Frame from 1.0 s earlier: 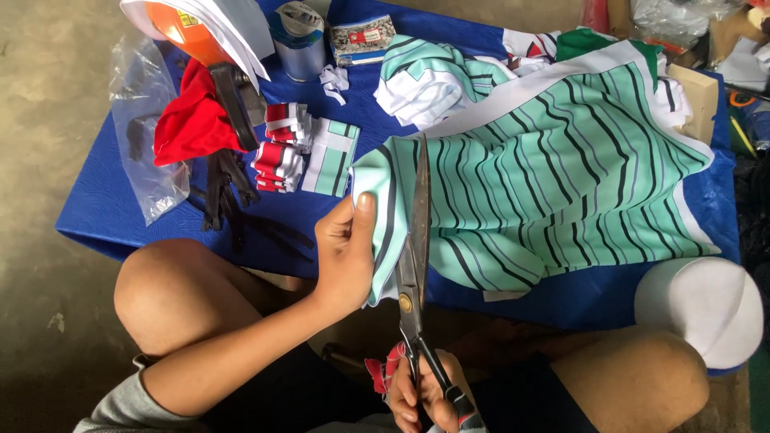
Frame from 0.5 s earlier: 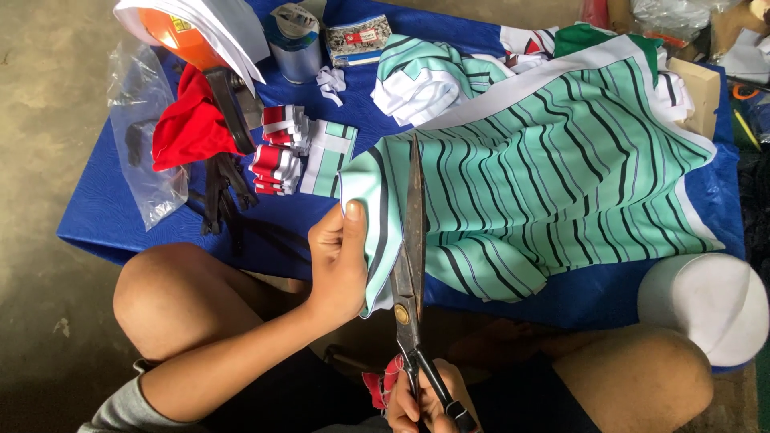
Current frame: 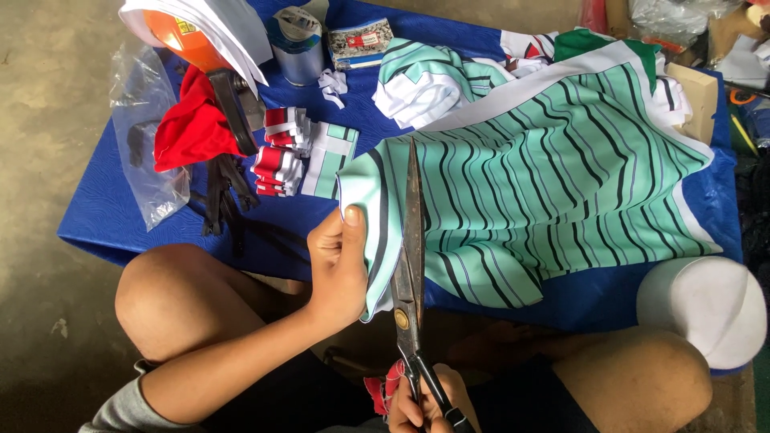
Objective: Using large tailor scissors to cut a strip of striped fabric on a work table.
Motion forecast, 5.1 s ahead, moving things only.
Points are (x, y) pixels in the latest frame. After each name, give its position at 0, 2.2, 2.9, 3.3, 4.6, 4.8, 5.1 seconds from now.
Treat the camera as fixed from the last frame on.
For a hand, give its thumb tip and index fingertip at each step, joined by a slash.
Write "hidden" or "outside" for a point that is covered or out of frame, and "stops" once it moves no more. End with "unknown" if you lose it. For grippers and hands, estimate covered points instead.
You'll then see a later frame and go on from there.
mint green striped fabric sheet: (544, 178) (536, 189) stops
left hand: (350, 214)/(341, 255) (333, 191)/(349, 159) (334, 186)/(358, 162) (335, 187)/(330, 166) (333, 191)/(328, 175) (333, 189)/(324, 182) (332, 189)/(325, 182)
right hand: (412, 408)/(418, 421) (401, 403)/(415, 420) (407, 413)/(416, 417) (406, 424)/(416, 414) (455, 423)/(426, 426) (422, 398)/(422, 421) (410, 403)/(417, 420)

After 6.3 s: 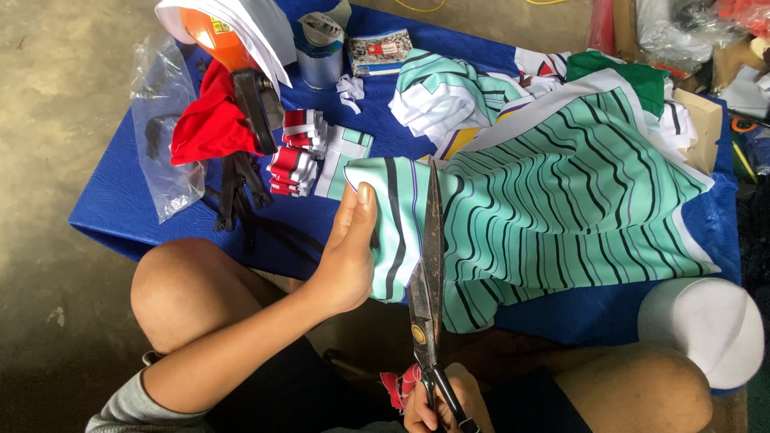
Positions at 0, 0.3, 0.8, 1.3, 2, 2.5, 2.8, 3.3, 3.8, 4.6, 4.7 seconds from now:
large tailor scissors: (421, 332) (421, 333) (425, 337) (424, 332) (427, 302) (492, 293) (532, 181) (505, 172) (632, 146) (560, 244) (578, 239)
left hand: (363, 195)/(349, 185) (356, 212)/(364, 182) (373, 197)/(368, 227) (378, 211)/(388, 228) (417, 197)/(391, 220) (376, 165)/(366, 158) (397, 196)/(381, 174) (398, 196)/(397, 184) (449, 198)/(445, 168) (411, 169)/(398, 154) (419, 151)/(410, 122)
right hand: (424, 406)/(432, 423) (424, 410)/(429, 424) (426, 383)/(434, 422) (446, 411)/(426, 427) (466, 417)/(419, 402) (488, 369)/(483, 375) (517, 238)/(533, 252) (510, 223)/(514, 222) (589, 206)/(614, 207) (559, 301)/(566, 299) (570, 296)/(576, 292)

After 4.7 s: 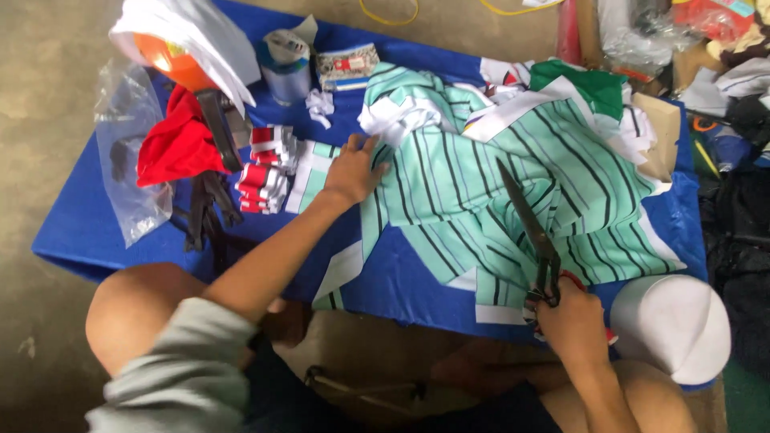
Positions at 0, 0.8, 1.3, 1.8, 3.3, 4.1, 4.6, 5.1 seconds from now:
large tailor scissors: (543, 244) (495, 154) (429, 301) (420, 305) (417, 288) stops
mint green striped fabric sheet: (515, 195) (521, 197) (514, 198) (503, 200) (497, 201) stops
left hand: (386, 166)/(376, 138) (375, 180)/(377, 163) (376, 222)/(352, 217) (376, 232)/(369, 220) (374, 240)/(385, 234) stops
right hand: (538, 301)/(545, 297) (492, 205)/(498, 212) (437, 345)/(451, 362) (425, 343)/(434, 370) (424, 331)/(444, 352) (415, 327)/(441, 352) (434, 331)/(448, 347) (421, 323)/(447, 343)

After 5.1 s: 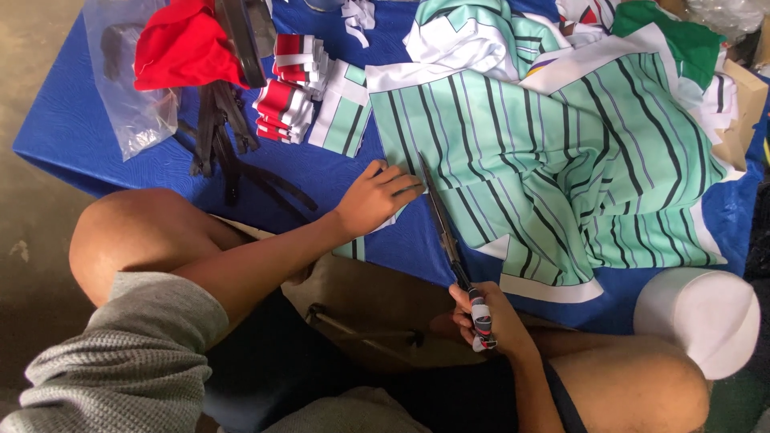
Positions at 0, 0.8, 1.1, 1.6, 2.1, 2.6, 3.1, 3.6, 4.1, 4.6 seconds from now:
mint green striped fabric sheet: (556, 161) (554, 160) (553, 160) (553, 161) (558, 161) (562, 161) (567, 163) (572, 163) (576, 164) (579, 165)
left hand: (409, 185)/(422, 185) (411, 187)/(423, 187) (411, 187)/(423, 187) (415, 180)/(407, 177) (423, 152)/(389, 177) (424, 146)/(420, 159) (415, 120)/(410, 109) (423, 130)/(426, 129) (427, 155)/(424, 120) (429, 171)/(434, 138)
right hand: (448, 286)/(474, 311) (449, 285)/(475, 311) (446, 286)/(473, 309) (465, 283)/(477, 311) (477, 285)/(483, 305) (503, 305)/(493, 315) (505, 310)/(491, 318) (499, 311)/(490, 325) (480, 304)/(468, 325) (462, 301)/(458, 326)

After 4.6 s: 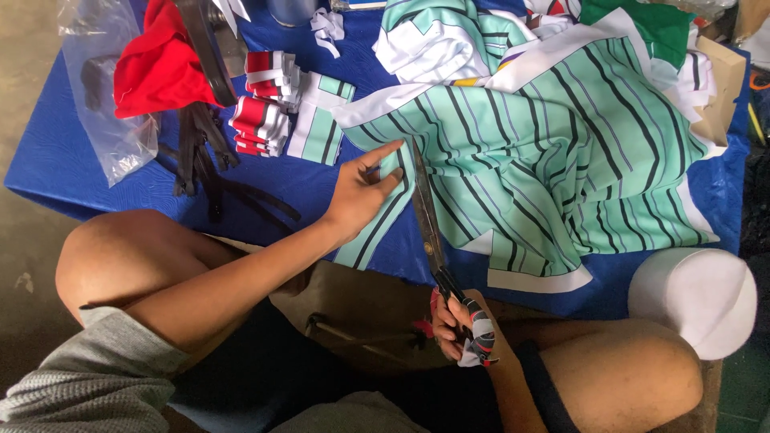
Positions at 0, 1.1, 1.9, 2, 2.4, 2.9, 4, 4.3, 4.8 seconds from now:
left hand: (400, 172)/(403, 139) (405, 175)/(404, 139) (406, 176)/(405, 140) (407, 177)/(407, 140) (408, 178)/(407, 140) (409, 178)/(408, 140) (407, 179)/(405, 137) (390, 144)/(374, 161) (400, 148)/(406, 157)
right hand: (452, 298)/(450, 324) (486, 317)/(471, 321) (482, 315)/(474, 322) (481, 316)/(478, 325) (463, 304)/(472, 321) (490, 315)/(465, 317) (482, 314)/(456, 309) (484, 313)/(452, 308) (485, 316)/(459, 311)

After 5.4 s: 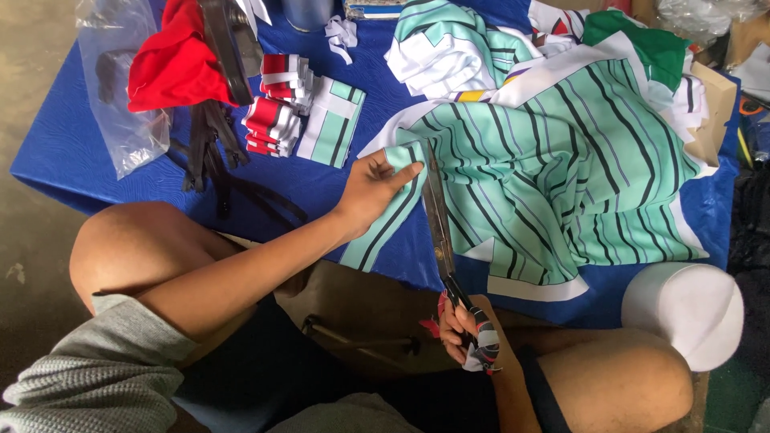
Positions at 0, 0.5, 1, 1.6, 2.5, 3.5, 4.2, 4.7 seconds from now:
left hand: (418, 165)/(401, 175) (414, 158)/(385, 136) (421, 176)/(424, 161) (424, 182)/(419, 150) (425, 185)/(416, 151) (419, 160)/(405, 151) (420, 179)/(395, 148) (418, 176)/(423, 169)

